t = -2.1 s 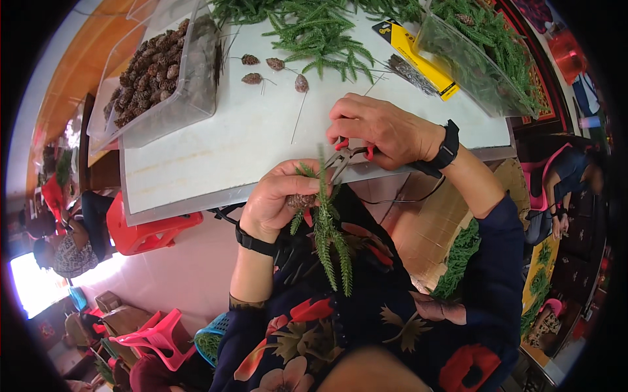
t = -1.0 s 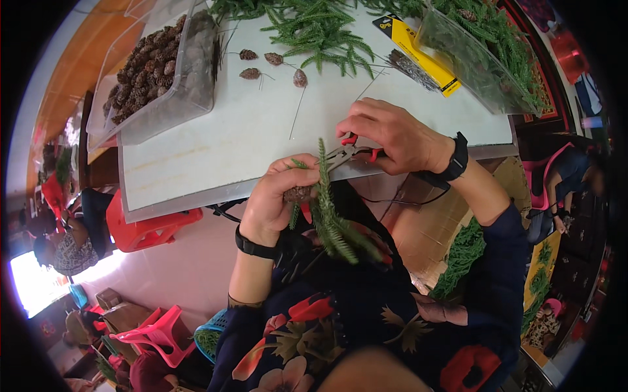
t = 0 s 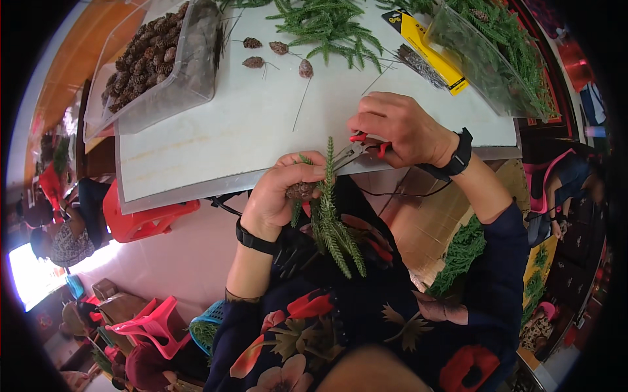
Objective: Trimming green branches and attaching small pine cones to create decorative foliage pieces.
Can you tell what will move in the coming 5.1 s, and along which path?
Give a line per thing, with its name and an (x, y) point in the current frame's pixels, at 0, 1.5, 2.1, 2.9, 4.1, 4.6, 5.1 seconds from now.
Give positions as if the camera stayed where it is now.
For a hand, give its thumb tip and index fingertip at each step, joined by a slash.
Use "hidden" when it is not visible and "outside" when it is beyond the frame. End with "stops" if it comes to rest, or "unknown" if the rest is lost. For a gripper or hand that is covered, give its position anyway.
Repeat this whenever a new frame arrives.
green sprig with attached pine cone: (324, 204) (327, 200) (324, 162) (321, 162) (328, 162) (326, 163) (331, 174)
left hand: (316, 168)/(323, 166) (313, 161)/(322, 158) (315, 148)/(317, 136) (311, 146)/(314, 136) (319, 158)/(321, 143) (318, 158)/(319, 141) (311, 163)/(320, 150)
right hand: (369, 144)/(359, 128) (371, 161)/(368, 145) (375, 169)/(369, 138) (368, 165)/(361, 137) (375, 180)/(357, 155) (371, 176)/(362, 152) (378, 177)/(364, 143)

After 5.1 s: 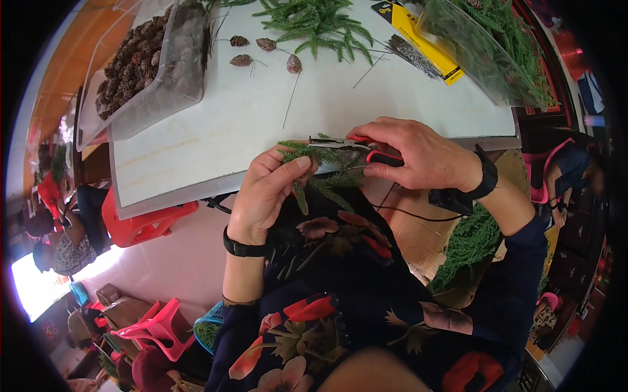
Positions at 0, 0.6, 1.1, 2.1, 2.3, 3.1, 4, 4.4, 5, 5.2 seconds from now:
red-handled pliers: (360, 148) (361, 155) (359, 149) (364, 150) (366, 151) (359, 165) (526, 24) (421, 67) (376, 76) (383, 72)
green sprig with attached pine cone: (324, 171) (326, 185) (325, 174) (329, 174) (330, 173) (325, 171) outside hidden hidden hidden
left hand: (302, 160)/(311, 145) (303, 173)/(315, 163) (305, 164)/(317, 153) (310, 162)/(320, 157) (310, 164)/(320, 159) (316, 175)/(317, 152) (311, 172)/(295, 135) (281, 101)/(273, 86) (260, 49)/(258, 46) (269, 56)/(259, 51)
right hand: (373, 172)/(357, 137) (374, 176)/(352, 146) (372, 172)/(354, 145) (376, 171)/(367, 142) (377, 177)/(367, 148) (369, 186)/(358, 166) (520, 13)/(526, 22) (423, 80)/(436, 59) (383, 92)/(396, 65) (371, 73)/(380, 53)

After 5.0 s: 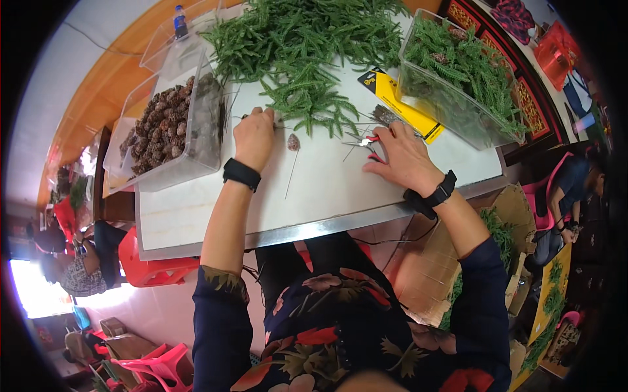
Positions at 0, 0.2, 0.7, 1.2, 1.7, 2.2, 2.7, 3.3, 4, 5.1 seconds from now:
red-handled pliers: (370, 143) (374, 140) (392, 141) stops
small wired pine cone: (267, 130) (266, 132) (298, 141) (304, 150) (340, 117) (315, 117) (307, 122) (300, 131) hidden (306, 139)
green branch sprig: hidden hidden hidden hidden (302, 94) (277, 106) (285, 101) (281, 111) (274, 117) (293, 131)
left hand: (268, 126)/(266, 124) (274, 135)/(266, 131) (305, 147)/(291, 138) (302, 144)/(299, 131) (296, 110)/(287, 97) (270, 110)/(272, 103) (276, 122)/(272, 101) (264, 120)/(262, 108) (257, 119)/(256, 112) (285, 128)/(297, 121)
right hand: (371, 160)/(381, 134) (357, 147)/(364, 127) (305, 131)/(302, 130) (303, 137)/(300, 140) (345, 98)/(335, 102) (321, 95)/(313, 102) (310, 112)/(309, 112) (303, 129)/(305, 124) (301, 145)/(301, 140) (309, 125)/(306, 126)

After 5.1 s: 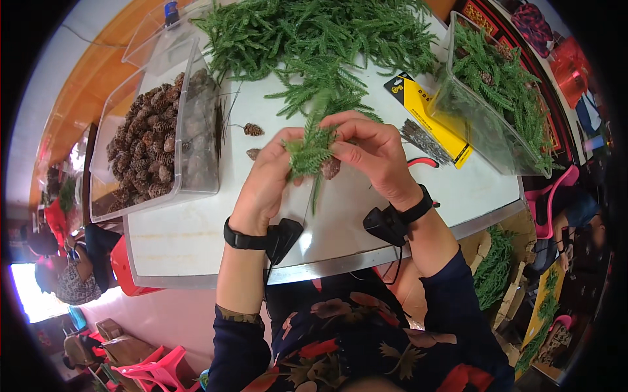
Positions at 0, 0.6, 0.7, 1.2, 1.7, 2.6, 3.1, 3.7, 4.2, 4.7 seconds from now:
small wired pine cone: (331, 167) (345, 136) (354, 125) (334, 147) (324, 147) (335, 149) (330, 160) (328, 155) (326, 161) (332, 168)
green branch sprig: (310, 152) (329, 150) (329, 138) (305, 132) (305, 134) (300, 142) (304, 131) (302, 136) (311, 137) (312, 136)
left hand: (299, 145)/(312, 136) (293, 144)/(301, 130) (296, 143)/(296, 130) (293, 141)/(284, 137) (292, 145)/(289, 127) (293, 146)/(284, 133) (296, 146)/(285, 129) (283, 146)/(281, 123) (295, 144)/(295, 127) (295, 142)/(295, 132)
right hand: (335, 148)/(329, 148) (349, 120)/(331, 127) (360, 112)/(341, 114) (348, 131)/(342, 130) (331, 138)/(330, 136) (343, 129)/(339, 131) (337, 142)/(332, 141) (334, 138)/(333, 138) (326, 144)/(327, 144) (327, 150)/(330, 153)

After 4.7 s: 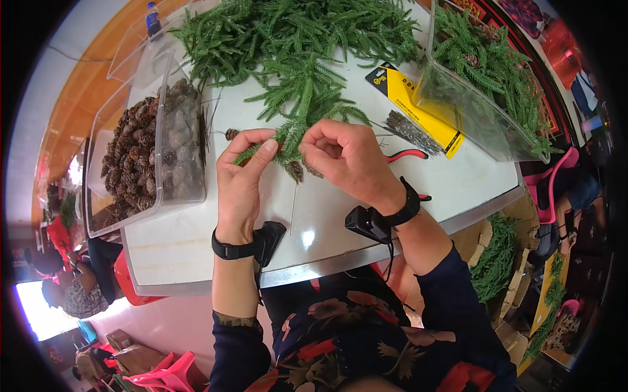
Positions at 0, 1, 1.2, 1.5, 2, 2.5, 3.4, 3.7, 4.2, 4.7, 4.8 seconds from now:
small wired pine cone: (314, 168) (302, 152) (300, 148) (296, 143) (282, 162) (289, 196) (303, 256) (309, 262) (307, 261) hidden hidden
green branch sprig: (291, 137) (300, 158) (294, 151) (281, 145) (298, 137) (288, 155) (317, 250) (328, 256) stops
left hand: (274, 144)/(274, 134) (282, 150)/(289, 137) (275, 146)/(284, 134) (260, 138)/(273, 129) (270, 145)/(274, 137) (265, 169)/(269, 159) (296, 237)/(304, 228) (304, 241)/(312, 233) (310, 245)/(314, 238) (304, 242)/(306, 234) (306, 245)/(310, 238)
right hand: (307, 150)/(311, 153) (307, 137)/(313, 129) (302, 145)/(307, 129) (294, 156)/(297, 135) (284, 176)/(295, 163) (287, 196)/(292, 188) (308, 231)/(302, 224) (318, 230)/(304, 233) (314, 240)/(317, 231) (327, 225)/(307, 218) (330, 225)/(303, 224)

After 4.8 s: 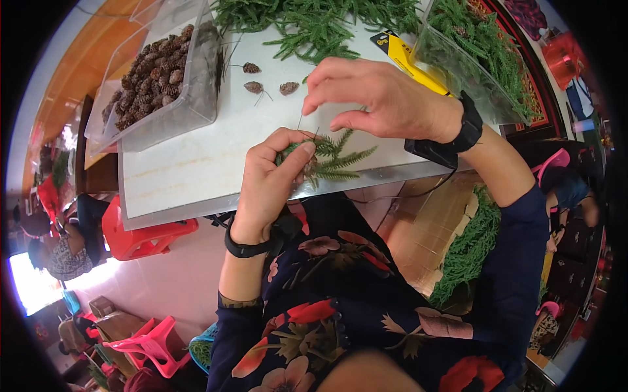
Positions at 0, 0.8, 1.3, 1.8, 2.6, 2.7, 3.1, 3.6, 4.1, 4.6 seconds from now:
red-handled pliers: (397, 94) (397, 94) (397, 94) (397, 94) (397, 94) (397, 94) (388, 102) (375, 115) (326, 156) (336, 151)
small wired pine cone: hidden hidden (312, 185) (312, 183) (311, 181) (306, 185) (298, 175) (281, 190) (289, 202) (291, 191)
green branch sprig: (328, 160) (335, 175) (340, 190) (336, 176) (333, 174) (329, 173) (319, 157) (311, 194) (317, 214) (311, 184)
left hand: (311, 148)/(315, 145) (320, 158)/(327, 154) (312, 157)/(323, 155) (324, 163)/(328, 159) (316, 161)/(324, 153) (311, 161)/(317, 154) (299, 150)/(303, 145) (286, 158)/(297, 162) (296, 172)/(305, 184) (296, 161)/(303, 161)
right hand: (336, 122)/(316, 112) (341, 153)/(325, 139) (343, 145)/(328, 143) (349, 148)/(342, 140) (395, 126)/(390, 95) (403, 136)/(402, 101) (403, 125)/(397, 92) (385, 129)/(374, 112) (357, 149)/(334, 138) (367, 169)/(355, 148)

